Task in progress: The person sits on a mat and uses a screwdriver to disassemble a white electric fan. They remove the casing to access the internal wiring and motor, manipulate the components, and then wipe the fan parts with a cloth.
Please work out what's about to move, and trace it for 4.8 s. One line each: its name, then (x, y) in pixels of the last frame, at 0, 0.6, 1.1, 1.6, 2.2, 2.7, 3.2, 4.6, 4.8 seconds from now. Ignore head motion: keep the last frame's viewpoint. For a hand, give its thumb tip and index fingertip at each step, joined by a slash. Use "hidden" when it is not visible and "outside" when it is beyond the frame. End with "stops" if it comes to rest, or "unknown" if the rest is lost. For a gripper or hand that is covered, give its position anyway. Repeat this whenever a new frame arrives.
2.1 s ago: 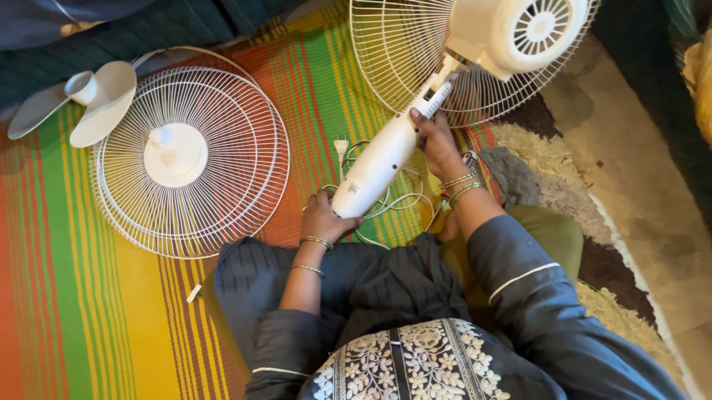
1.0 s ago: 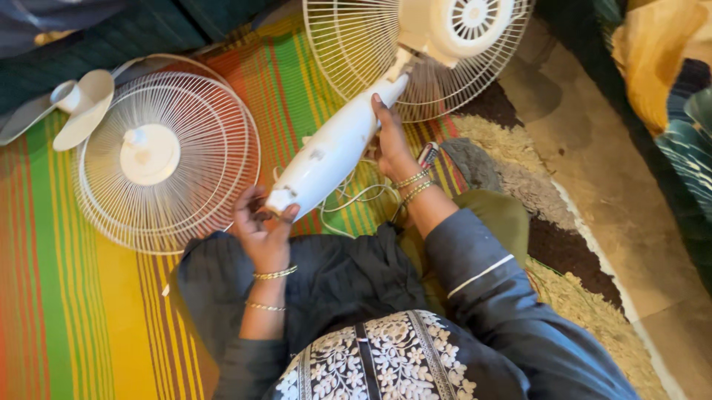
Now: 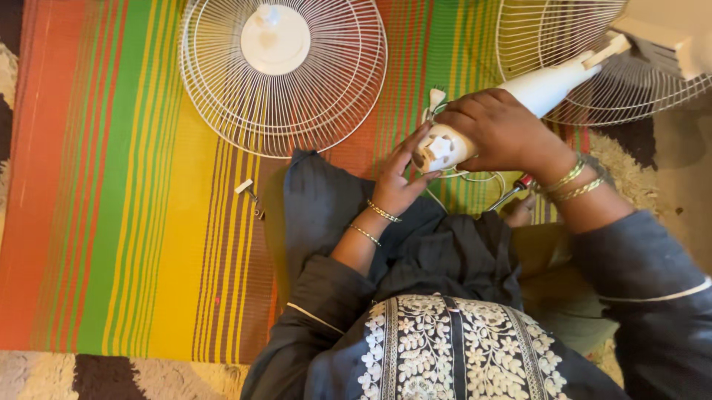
white electric fan with motor, rear grille and stand shell: (562, 80) (565, 68) (576, 60) (573, 71) (661, 67) (685, 70) (655, 90) (604, 83) (588, 84)
white fan casing half with switches and wiring: (428, 164) (424, 155) (431, 153) (484, 133) (529, 136) (534, 140) (527, 142) (460, 205) (465, 199)
left hand: (438, 175)/(425, 126) (423, 177)/(406, 137) (418, 180)/(397, 139) (451, 177)/(424, 138) (484, 193)/(463, 147) (488, 201)/(472, 155) (460, 180)/(453, 155) (445, 188)/(446, 170) (438, 172)/(443, 169)
right hand: (464, 164)/(441, 116) (464, 144)/(451, 94) (474, 138)/(464, 86) (560, 118)/(542, 48) (649, 125)/(665, 37) (662, 127)/(681, 43) (633, 154)/(672, 81) (518, 194)/(508, 164) (489, 194)/(473, 169)

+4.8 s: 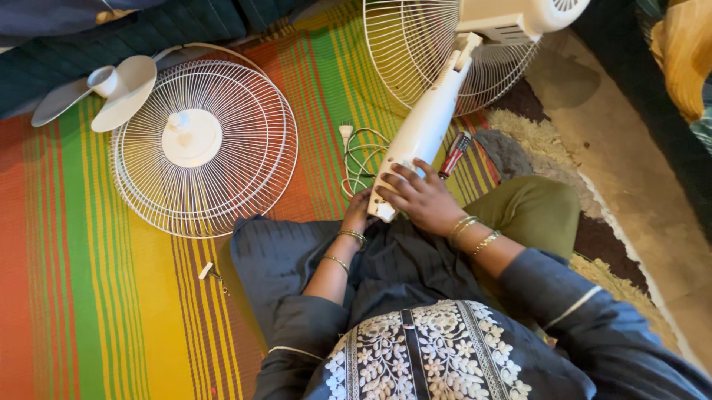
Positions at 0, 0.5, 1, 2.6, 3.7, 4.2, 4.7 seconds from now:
white electric fan with motor, rear grille and stand shell: (447, 83) (436, 84) (438, 69) (439, 57) (442, 39) (449, 34) (447, 28)
white fan casing half with switches and wiring: (401, 210) (407, 190) (412, 171) (394, 149) (393, 155) (404, 158) (401, 158)
left hand: (368, 196)/(375, 191) (363, 177)/(372, 180) (364, 189)/(368, 183) (266, 143)/(293, 134) unknown
right hand: (403, 203)/(379, 188) (385, 200)/(370, 185) (468, 79)/(470, 69) (431, 88)/(449, 55) (433, 92)/(442, 70) (436, 89)/(434, 77) (431, 87)/(428, 81)

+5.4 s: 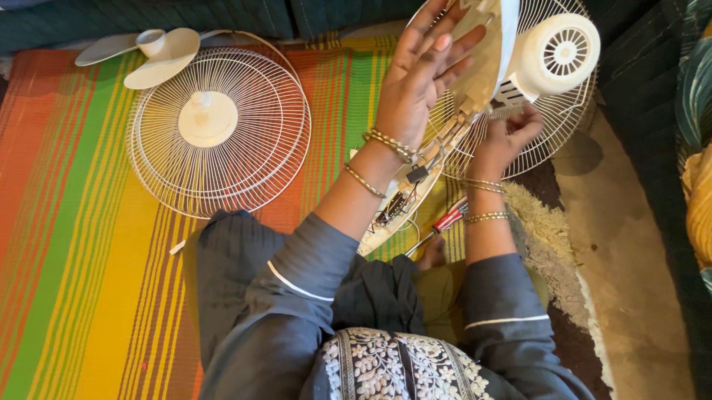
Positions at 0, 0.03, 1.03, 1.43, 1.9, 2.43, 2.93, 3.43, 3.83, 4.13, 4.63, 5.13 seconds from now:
white electric fan with motor, rear grille and stand shell: (489, 80) (489, 79) (442, 88) (443, 87) (429, 86) (438, 106) (429, 112) (424, 85) (409, 82) (408, 82) (400, 74) (402, 82)
white fan casing half with switches and wiring: (409, 187) (409, 186) (396, 182) (405, 173) (406, 185) (415, 185) (417, 198) (415, 204) (413, 204) (415, 202) (414, 200) (413, 193)
left hand: (441, 43)/(441, 4) (439, 43)/(439, 6) (301, 63)/(305, 50) (290, 75)/(310, 72) (318, 99)/(333, 88) (322, 103)/(348, 87) (346, 86)/(369, 71) (342, 65)/(372, 45) (299, 67)/(323, 44) (305, 86)/(315, 58) (307, 117)/(314, 66) (321, 118)/(321, 77)
right hand: (494, 120)/(523, 105) (497, 119)/(526, 103) (457, 122)/(476, 106) (437, 130)/(465, 118) (423, 152)/(435, 156) (428, 176)/(425, 177) (428, 188)/(425, 191) (427, 192)/(425, 195) (422, 197)/(420, 196) (427, 195)/(424, 194) (428, 197)/(422, 196) (416, 180)/(432, 172)

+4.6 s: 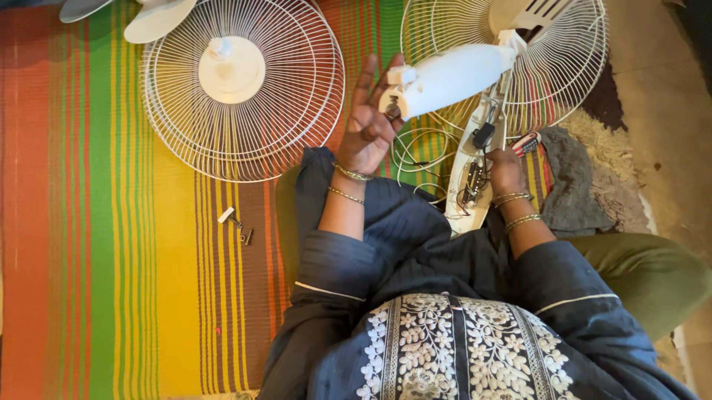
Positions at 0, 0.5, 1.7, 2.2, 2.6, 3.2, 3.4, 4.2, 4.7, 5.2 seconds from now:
white electric fan with motor, rear grille and stand shell: (495, 58) (492, 60) (514, 39) (512, 40) (499, 59) stops
white fan casing half with switches and wiring: (476, 161) (479, 159) (479, 168) (476, 173) (480, 173) (468, 158) (468, 158) (468, 158) (458, 158) (459, 163)
grey cloth: (572, 183) (572, 183) (572, 183) (572, 183) (572, 183) (572, 183) (563, 197) (607, 153) (522, 168) (503, 175)
left hand: (380, 129)/(374, 55) (390, 119)/(380, 63) outside outside (354, 12)/outside (320, 116)/(331, 104) (399, 148)/(406, 141) (437, 166)/(435, 151) (456, 147)/(458, 126) (452, 146)/(452, 133)
right hand: (497, 160)/(489, 158) (487, 149)/(504, 135) (491, 146)/(512, 121) (490, 147)/(510, 123) (495, 148)/(515, 125) (605, 135)/(619, 135) (554, 173)/(575, 182) (622, 116)/(635, 116) (507, 140)/(517, 126) (479, 142)/(482, 146)

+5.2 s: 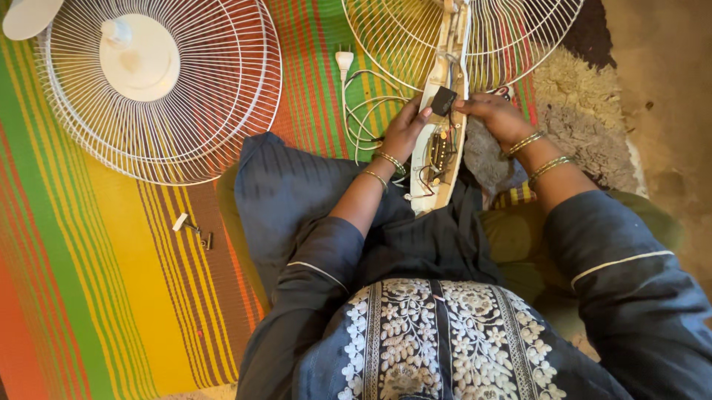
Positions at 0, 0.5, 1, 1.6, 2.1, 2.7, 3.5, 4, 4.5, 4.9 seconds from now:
white electric fan with motor, rear grille and stand shell: (467, 17) (467, 17) (467, 17) (467, 17) outside outside outside outside (423, 6) (431, 34)
white fan casing half with switches and wiring: (439, 128) (443, 131) (451, 133) (464, 134) (471, 134) stops
grey cloth: (485, 153) (486, 159) (534, 100) (485, 27) (487, 0) (484, 48) (480, 29) (615, 87) (533, 102) (541, 117)
left hand: (429, 112)/(427, 95) (345, 62)/(305, 28) (415, 83)/(426, 81) (440, 94)/(473, 105) (286, 58)/outside (370, 78)/outside (352, 68)/outside (344, 50)/outside (362, 54)/(349, 33) (368, 76)/(374, 61)
right hand: (459, 105)/(463, 106) (461, 105)/(465, 89) (542, 67)/(552, 49) (479, 57)/(463, 47) (485, 44)/(482, 45) (501, 10)/(502, 17) (478, 26)/(494, 31) (621, 60)/(645, 39) (502, 43)/(500, 42) (506, 48)/(505, 40)

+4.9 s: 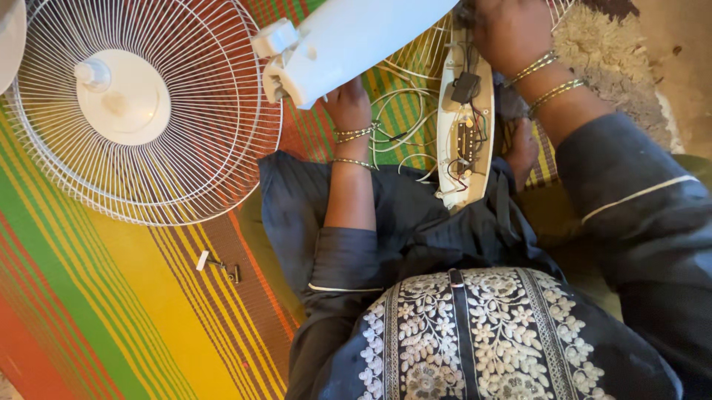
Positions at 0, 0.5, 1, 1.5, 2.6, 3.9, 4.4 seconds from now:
white electric fan with motor, rear grille and stand shell: (400, 22) (358, 36) (352, 75) (342, 92) (358, 82) hidden hidden
white fan casing half with switches and wiring: (465, 120) (465, 120) (427, 118) (397, 126) (414, 118) (413, 112) (419, 118)
grey cloth: (506, 98) (498, 114) (463, 175) (433, 186) stops
left hand: (349, 75)/(352, 58) (356, 66)/(358, 53) (366, 81)/(368, 74) (370, 92)/(372, 86) (364, 114)/(370, 92) unknown
right hand: (485, 20)/(484, 12) (506, 91)/(503, 91) (438, 158)/(440, 155) (413, 162)/(409, 167) (429, 157)/(425, 148) (427, 153)/(433, 147) (427, 155)/(432, 148)

